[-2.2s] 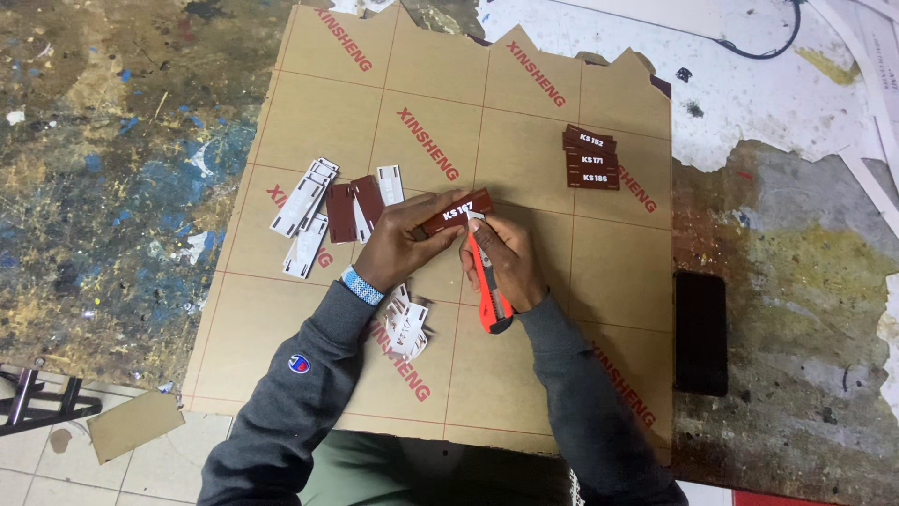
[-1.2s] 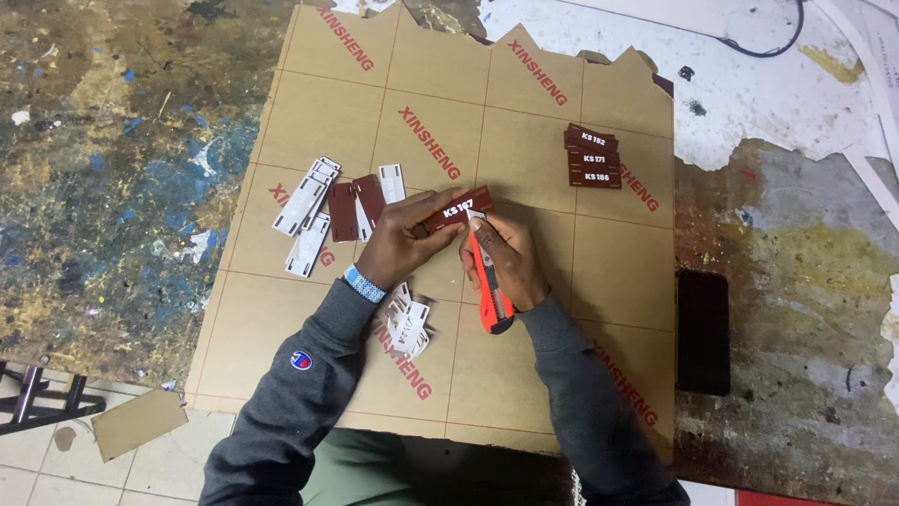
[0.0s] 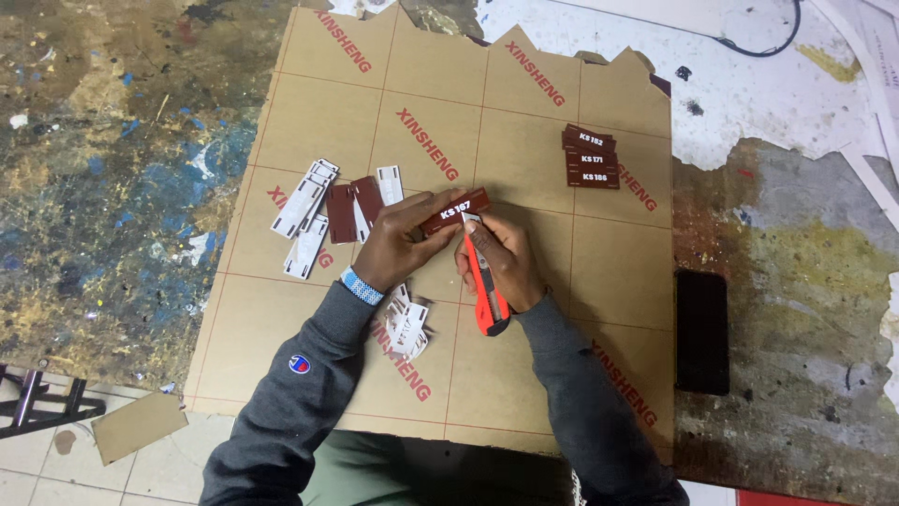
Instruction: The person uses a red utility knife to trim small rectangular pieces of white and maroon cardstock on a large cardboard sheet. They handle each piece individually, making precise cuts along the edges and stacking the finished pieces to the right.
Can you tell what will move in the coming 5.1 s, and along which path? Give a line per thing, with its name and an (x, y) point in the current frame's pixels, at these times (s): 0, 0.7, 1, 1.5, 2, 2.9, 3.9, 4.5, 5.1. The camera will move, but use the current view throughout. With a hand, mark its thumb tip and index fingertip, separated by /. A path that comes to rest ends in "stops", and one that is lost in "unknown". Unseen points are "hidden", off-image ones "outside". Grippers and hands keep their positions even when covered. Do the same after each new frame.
right hand: (468, 220)/(463, 253) (466, 218)/(461, 255) (467, 218)/(463, 253) (464, 226)/(446, 226) (477, 212)/(470, 232) (465, 223)/(465, 223) (467, 227)/(458, 243) stops

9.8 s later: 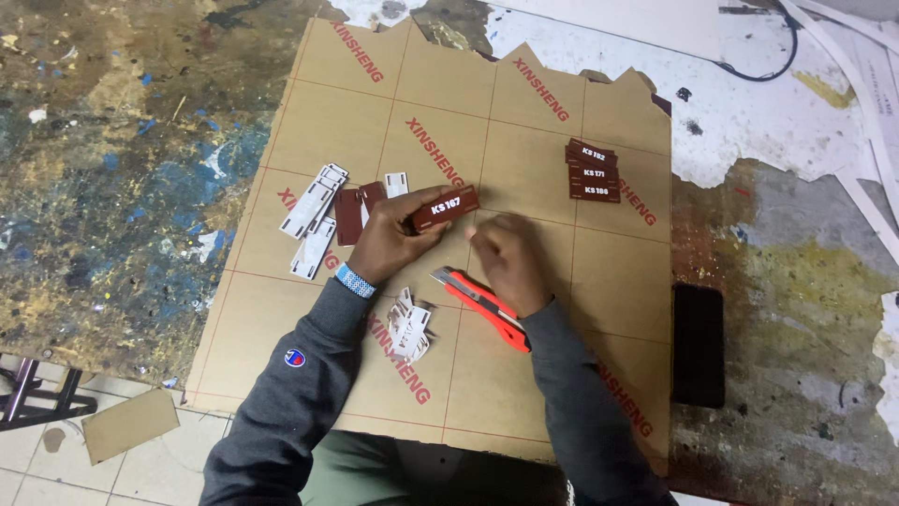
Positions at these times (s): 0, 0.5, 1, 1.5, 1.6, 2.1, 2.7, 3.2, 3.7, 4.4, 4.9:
maroon tag labeled KS 167: (445, 207) (465, 228) (460, 226) (439, 199) (436, 198) (454, 207) (464, 216) stops
red utility knife: (482, 305) (482, 305) (482, 305) (480, 309) (476, 306) (484, 277) stops
left hand: (455, 224)/(456, 187) (466, 242)/(475, 205) (467, 243)/(474, 206) (448, 218)/(445, 183) (448, 215)/(441, 182) (461, 232)/(461, 193) (457, 239)/(471, 196) stops
right hand: (465, 231)/(476, 251) (520, 210)/(501, 205) (482, 222)/(484, 207) (462, 314)/(471, 285) (456, 309)/(469, 290) (467, 232)/(456, 246) stops

